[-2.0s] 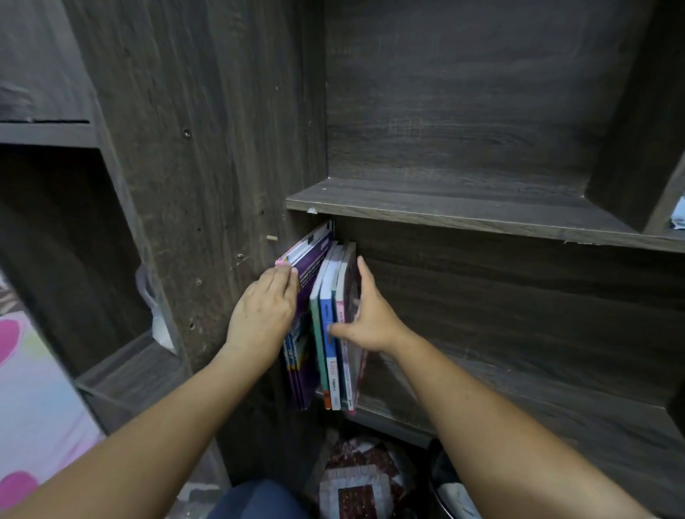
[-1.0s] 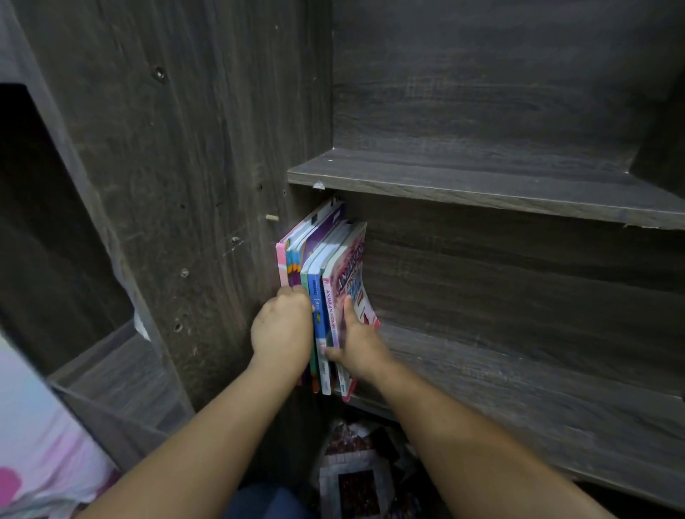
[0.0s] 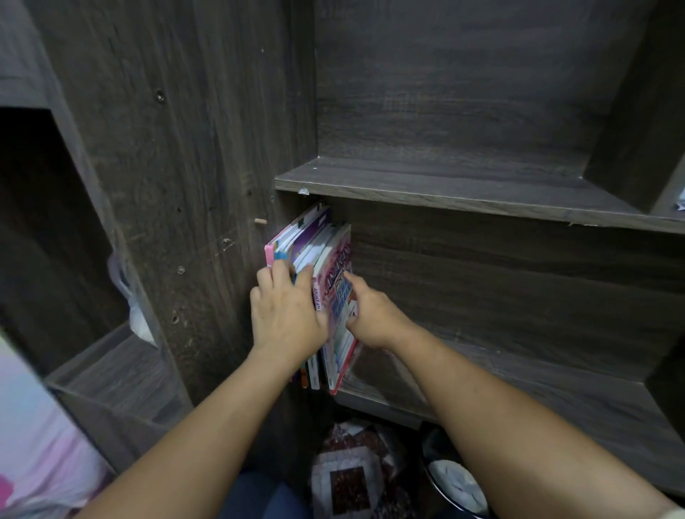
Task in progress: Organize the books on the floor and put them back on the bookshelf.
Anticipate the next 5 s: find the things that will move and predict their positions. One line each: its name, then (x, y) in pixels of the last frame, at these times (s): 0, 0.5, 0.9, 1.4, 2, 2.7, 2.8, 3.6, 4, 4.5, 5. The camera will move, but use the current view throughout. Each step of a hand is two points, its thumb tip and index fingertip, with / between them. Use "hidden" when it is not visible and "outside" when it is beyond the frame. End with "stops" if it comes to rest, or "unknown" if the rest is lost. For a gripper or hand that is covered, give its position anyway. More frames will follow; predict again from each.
teal textbook: hidden (311, 305) (270, 399) (261, 408) (312, 314) (302, 324) (302, 326) (299, 340) stops
pink mathematics workbook: (338, 305) (338, 305) (338, 305) (349, 340) (357, 343) (337, 307) (337, 307) (334, 300) (334, 300) (338, 304) (340, 321)
pair of green and blue books: (312, 262) (312, 262) (312, 262) (332, 339) (348, 331) (315, 318) (315, 320) (309, 314) stops
left hand: (319, 312)/(304, 272) (299, 307)/(301, 251) (269, 306)/(275, 266) (259, 301)/(272, 279) (301, 288)/(302, 248) (293, 328)/(286, 282) (299, 332)/(286, 285) (312, 307)/(291, 292) (315, 311)/(292, 291) (328, 310)/(308, 256) (324, 296)/(304, 283)
right hand: (348, 317)/(348, 266) (345, 314)/(339, 263) (299, 308)/(296, 249) (324, 293)/(332, 268) (341, 297)/(344, 256) (329, 336)/(343, 269) (334, 342)/(342, 284) (331, 347)/(333, 284) (344, 328)/(336, 299) (355, 318)/(348, 299) (363, 315)/(351, 297)

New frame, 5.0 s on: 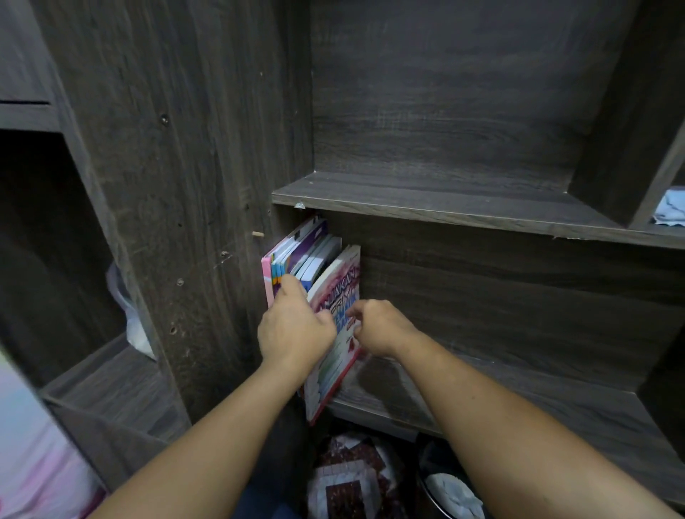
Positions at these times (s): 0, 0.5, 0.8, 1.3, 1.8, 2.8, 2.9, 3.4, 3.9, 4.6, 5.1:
pink mathematics workbook: (335, 332) (312, 367) (260, 419) (244, 435) (267, 430) (319, 321) (319, 322) (307, 318) (292, 333) stops
pair of green and blue books: (318, 265) (318, 265) (321, 352) (316, 335) (337, 333) (353, 327) (351, 328) (339, 325) (325, 320) (321, 320) (318, 316)
left hand: (319, 306)/(300, 294) (294, 310)/(307, 267) (262, 323)/(283, 285) (244, 340)/(265, 298) (261, 343)/(288, 294) (309, 312)/(303, 263) (297, 317)/(301, 266) (280, 324)/(282, 289) (300, 315)/(288, 306) (304, 305)/(286, 294) (395, 319)/(389, 296)
right hand: (358, 325)/(346, 308) (343, 317)/(342, 276) (310, 309)/(299, 262) (297, 290)/(300, 270) (339, 303)/(347, 271) (350, 309)/(357, 276) (347, 310)/(353, 276) (319, 330)/(324, 261) (311, 349)/(330, 285) (330, 324)/(327, 275) (422, 328)/(424, 316)

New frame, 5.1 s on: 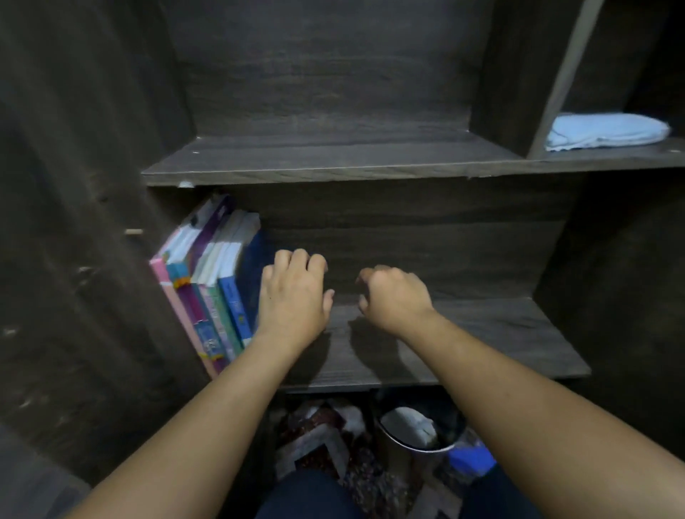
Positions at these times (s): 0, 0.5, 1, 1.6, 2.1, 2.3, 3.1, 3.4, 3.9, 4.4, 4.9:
blue and white Fokus book: hidden hidden outside outside outside outside outside (609, 369) (404, 354) (407, 348) (407, 346)
black Hot Tips book: hidden hidden hidden hidden hidden hidden outside outside (572, 427) (474, 409) (412, 397)
left hand: (331, 292)/(320, 269) (561, 405)/(554, 369) outside outside outside outside outside (518, 354)/(529, 343) (355, 384)/(370, 356) (364, 400)/(349, 352) (358, 389)/(353, 349)
right hand: (360, 294)/(359, 280) (620, 418)/(616, 391) outside outside outside outside outside (615, 378)/(590, 351) (420, 385)/(398, 362) (422, 391)/(402, 347) (437, 394)/(448, 339)

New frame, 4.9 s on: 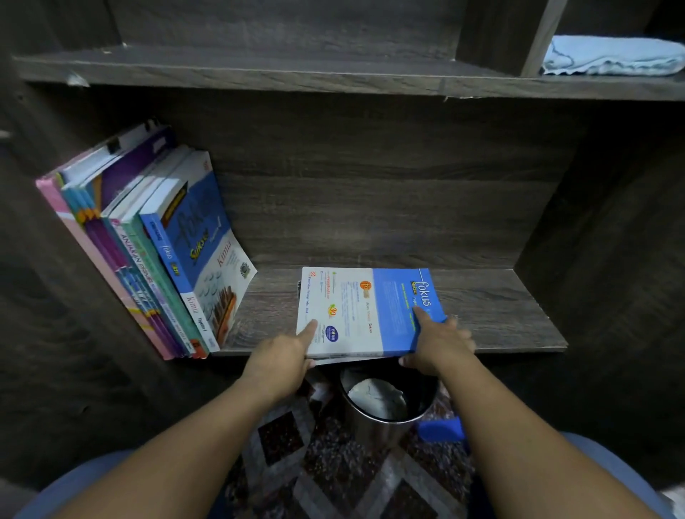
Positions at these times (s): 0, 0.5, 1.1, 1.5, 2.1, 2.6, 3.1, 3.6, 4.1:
blue and white Fokus book: (371, 311) (362, 290) (265, 246) (204, 259) (213, 250) (205, 247) stops
black Hot Tips book: (359, 361) (340, 318) (340, 318) (340, 318) (344, 312) (356, 311) (363, 300) (365, 238) (320, 257)
left hand: (314, 355)/(313, 312) (331, 339)/(304, 313) (261, 257)/(256, 203) (181, 227)/(152, 223) (185, 227)/(162, 215) (284, 280)/(279, 251) (326, 305)/(314, 279) (294, 256)/(264, 212) (289, 254)/(257, 211)
right hand: (400, 362)/(417, 306) (408, 298)/(402, 273) (328, 332)/(302, 300) (327, 359)/(321, 322) (359, 370)/(351, 320) (393, 362)/(396, 316) (382, 331)/(361, 305) (391, 278)/(391, 281) (372, 294)/(374, 301)

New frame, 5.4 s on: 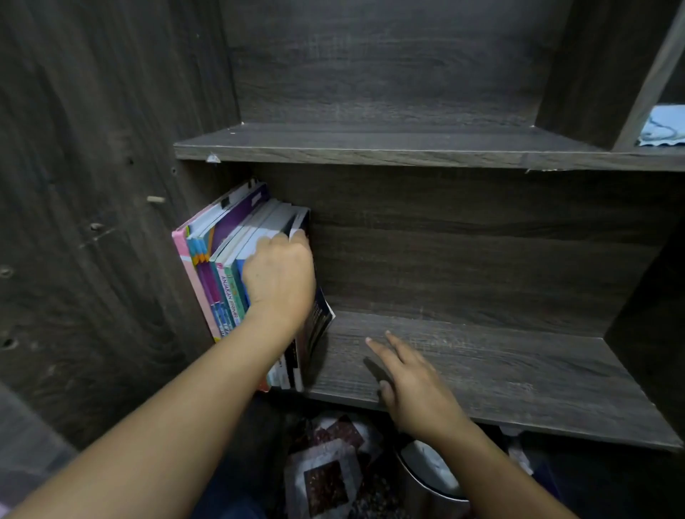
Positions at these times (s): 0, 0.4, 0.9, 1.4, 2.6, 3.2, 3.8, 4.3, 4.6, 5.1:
black Hot Tips book: (308, 305) (307, 297) (329, 329) stops
left hand: (292, 261)/(291, 253) (293, 312)/(277, 242) (335, 319)/(325, 260) outside outside outside outside outside outside outside
right hand: (385, 377)/(368, 332) (383, 387)/(367, 342) (439, 381)/(430, 347) outside outside outside outside outside outside outside

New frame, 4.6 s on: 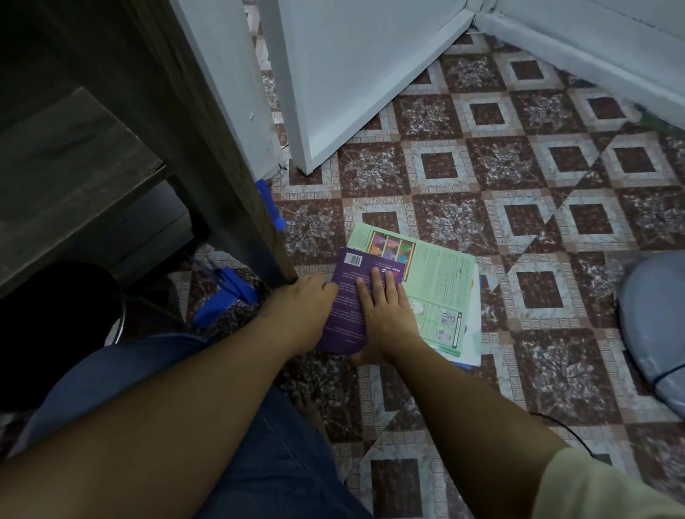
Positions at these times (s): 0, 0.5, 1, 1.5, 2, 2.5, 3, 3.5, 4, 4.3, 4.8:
thick purple paperback: (361, 303) (384, 296) (384, 298) (383, 323) (377, 295) (23, 394) outside (1, 179) (14, 176) stops
left hand: (329, 317)/(337, 283) (334, 313)/(343, 280) (342, 313)/(349, 281) (337, 320)/(344, 292) (330, 339)/(349, 275) outside/(29, 352) outside (8, 264)/outside (24, 271)/outside (195, 310)/(191, 290) (358, 306)/(356, 283)
right hand: (343, 353)/(363, 274) (375, 349)/(392, 274) (378, 342)/(381, 289) (387, 362)/(382, 315) (378, 344)/(373, 284) outside outside (57, 228)/(6, 180) (98, 260)/(91, 215) (297, 331)/(309, 315) (413, 349)/(411, 307)

